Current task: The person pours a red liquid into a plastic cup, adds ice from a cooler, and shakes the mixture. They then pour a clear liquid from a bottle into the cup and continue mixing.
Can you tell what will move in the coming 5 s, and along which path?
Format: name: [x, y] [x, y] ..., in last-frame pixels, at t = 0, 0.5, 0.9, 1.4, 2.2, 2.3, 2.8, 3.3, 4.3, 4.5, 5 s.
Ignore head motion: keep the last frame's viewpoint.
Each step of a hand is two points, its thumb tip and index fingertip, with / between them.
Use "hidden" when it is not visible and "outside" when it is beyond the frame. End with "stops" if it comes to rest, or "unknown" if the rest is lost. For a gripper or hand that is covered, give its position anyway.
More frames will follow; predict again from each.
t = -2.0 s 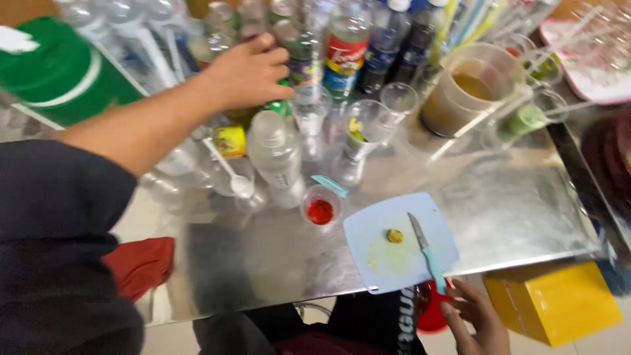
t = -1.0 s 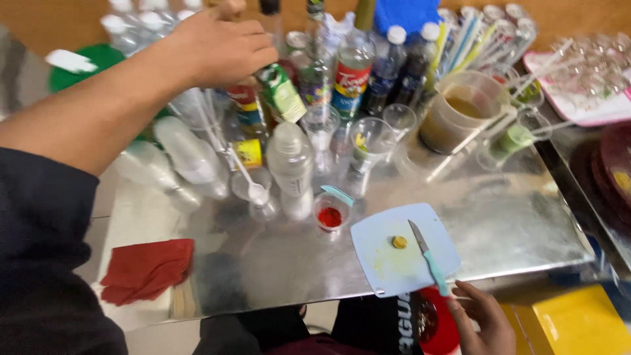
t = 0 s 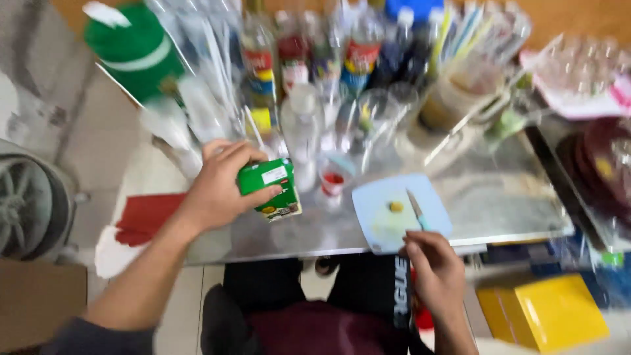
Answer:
green carton: [270, 187] [280, 197] [283, 196] [291, 187] [297, 182] [297, 181] [299, 178] [300, 172] [276, 200] [272, 196] [273, 201]
left hand: [279, 190]/[265, 167] [294, 199]/[276, 180] [296, 203]/[279, 183] [300, 195]/[283, 177] [301, 188]/[290, 169] [300, 188]/[289, 168] [302, 184]/[288, 167] [309, 180]/[294, 160] [292, 208]/[276, 184] [288, 207]/[271, 178] [277, 212]/[263, 191]
right hand: [412, 245]/[408, 236] [429, 242]/[429, 235] [471, 235]/[475, 225] [458, 236]/[458, 225] [456, 237]/[456, 228] [454, 236]/[456, 228] [453, 236]/[456, 227] [453, 234]/[454, 226] [423, 240]/[436, 227] [426, 233]/[435, 221] [398, 172]/[405, 151]

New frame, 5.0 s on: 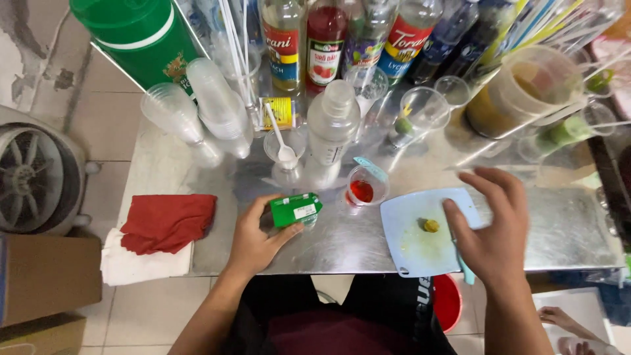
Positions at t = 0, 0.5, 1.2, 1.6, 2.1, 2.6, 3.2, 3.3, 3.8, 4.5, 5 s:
green carton: [295, 210] [252, 207] [320, 61] [326, 82] stops
turquoise knife sheath: [371, 168] [371, 168] [371, 168] [371, 168] [371, 168] [377, 164] [413, 175] [451, 189] [434, 270] [421, 244] [397, 242]
knife with turquoise handle: [461, 258] [461, 258] [461, 258] [461, 258] [461, 258] [461, 258] [461, 258] [461, 258] [461, 258] [461, 258] [489, 242]
clear cocktail shaker body: [330, 141] [330, 141] [355, 145] stops
clear domed shaker strainer lid: [334, 114] [334, 114] [368, 122] [361, 116] stops
left hand: [301, 227]/[285, 200] [265, 216]/[236, 199] [319, 63]/[313, 35] [324, 84]/[332, 53] [316, 77]/[319, 50] [306, 147]/[301, 134] [369, 219]/[351, 175] [371, 215]/[346, 176] [430, 276]/[436, 265] [411, 251]/[415, 233] [392, 249]/[387, 237]
right hand: [448, 200]/[460, 175] [329, 152]/[324, 68] [353, 152]/[367, 90] [342, 146]/[353, 80] [405, 172]/[426, 133] [398, 180]/[383, 168] [429, 193]/[429, 168] [458, 206]/[468, 180] [439, 279]/[444, 254] [462, 267]/[474, 260] [489, 273]/[499, 263]

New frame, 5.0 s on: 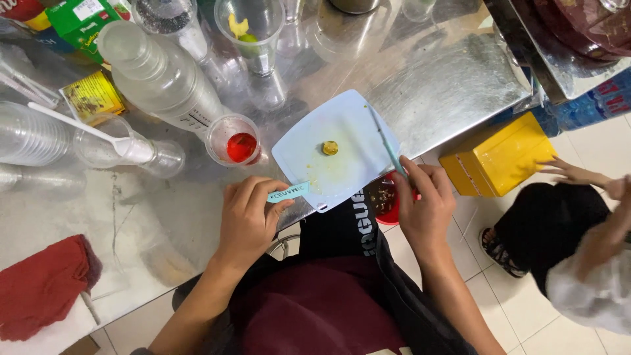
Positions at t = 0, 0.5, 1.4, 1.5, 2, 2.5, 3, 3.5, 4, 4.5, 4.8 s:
turquoise knife sheath: [289, 193] [295, 190] [294, 189] [295, 189] [302, 200] [363, 131] [344, 115] [344, 115] [344, 115] [344, 115] [360, 110]
knife with turquoise handle: [387, 144] [375, 149] [365, 186] [363, 187] [342, 198] [388, 143] [370, 137] [370, 137] [370, 137] [370, 137] [385, 126]
small yellow citrus piece: [330, 148] [330, 148] [330, 148] [330, 148] [330, 148] [330, 148] [327, 150] [294, 56] hidden hidden hidden
left hand: [294, 199]/[284, 189] [298, 197]/[289, 186] [274, 178]/[286, 197] [274, 179]/[287, 198] [289, 189]/[296, 197] [297, 202]/[289, 178] [295, 205]/[292, 185] [290, 206]/[288, 188] [289, 207]/[289, 192] [298, 204]/[292, 189] [313, 193]/[299, 178]
right hand: [399, 172]/[404, 159] [391, 178]/[395, 169] [402, 183]/[395, 178] [400, 185]/[391, 178] [378, 198]/[366, 191] [415, 156]/[412, 147] [320, 163]/[317, 140] [291, 65]/[288, 53] [285, 25]/outside [388, 154]/[397, 125] [399, 157]/[408, 135]

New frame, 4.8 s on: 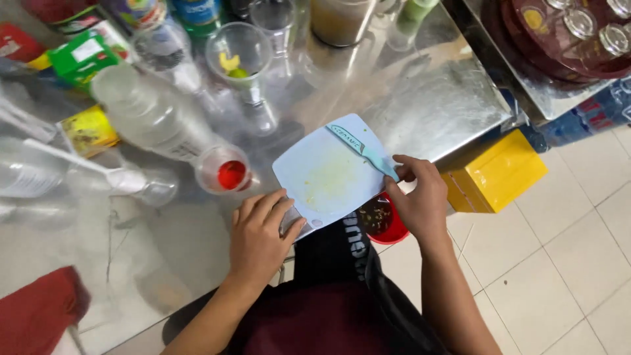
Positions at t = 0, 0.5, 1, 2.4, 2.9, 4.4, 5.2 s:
turquoise knife sheath: [346, 137] [425, 91] [441, 78] [451, 65] stops
knife with turquoise handle: [369, 154] [449, 108] [466, 94] [470, 81] stops
light blue cutting board: [332, 171] [406, 123] [427, 107] [440, 92] stops
clear cocktail shaker body: [166, 130] [166, 130] [166, 130] [166, 130] [166, 130] [221, 273] [206, 250]
clear domed shaker strainer lid: [135, 106] [135, 106] [135, 106] [135, 106] [135, 106] [217, 256] [189, 233]
small clear shaker cap: [114, 87] [114, 87] [114, 87] [114, 87] [114, 87] [207, 257] [297, 157]
left hand: [303, 218]/[289, 204] [369, 163]/[364, 139] [391, 147]/[389, 123] [218, 257]/[208, 246] [175, 272]/[162, 257] [252, 286]/[174, 251] [242, 268]/[163, 244]
right hand: [387, 180]/[395, 159] [457, 139]/[465, 127] [477, 118]/[483, 108] [246, 211]/[231, 133] [152, 160]/[81, 44] [178, 280]/[200, 231] [289, 163]/[313, 130]

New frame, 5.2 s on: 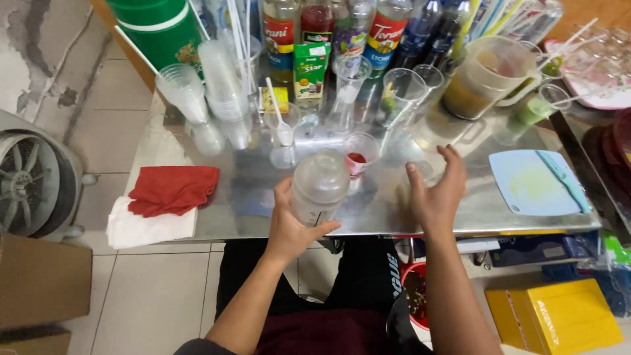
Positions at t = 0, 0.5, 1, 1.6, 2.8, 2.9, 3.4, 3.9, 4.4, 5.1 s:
small clear plastic cup: [359, 155] [359, 155] [359, 155] [359, 155] [359, 155] [359, 155] [356, 151] [363, 102] [365, 125] [346, 103]
clear cocktail shaker body: [315, 202] [315, 204] [326, 192] [316, 184] [321, 179] [321, 179] [334, 182] [374, 182] [375, 178] [371, 177]
clear domed shaker strainer lid: [321, 177] [321, 184] [393, 143] [442, 150] [435, 153] stops
left hand: [338, 226]/[295, 179] [339, 233]/[313, 179] [343, 228]/[317, 175] [337, 210]/[299, 167] [301, 138]/[315, 134] [308, 157]/[318, 147] [351, 175]/[358, 144] [361, 135]/[373, 91] [351, 148]/[369, 108] [358, 135]/[345, 89]
right hand: [408, 165]/[439, 148] [296, 212]/[321, 158] [366, 173]/[407, 110] [426, 160]/[465, 146] [398, 168]/[461, 126] [382, 179]/[437, 139] [314, 177]/[358, 145] [353, 179]/[405, 153] [347, 177]/[400, 147] [349, 181]/[400, 149]

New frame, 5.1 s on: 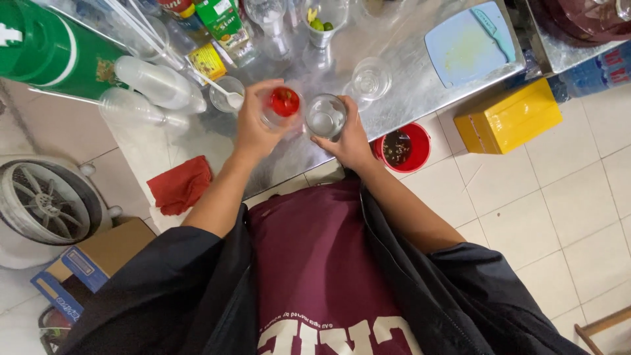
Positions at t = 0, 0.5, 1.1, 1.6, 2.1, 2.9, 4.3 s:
small clear plastic cup: [282, 106] [303, 110] [295, 103] [305, 111] [313, 113] stops
left hand: [301, 117]/[276, 85] [295, 121]/[296, 92] [298, 121]/[283, 86] [292, 121]/[300, 92] [295, 125]/[310, 95] [307, 120]/[309, 86] [309, 126]/[315, 99]

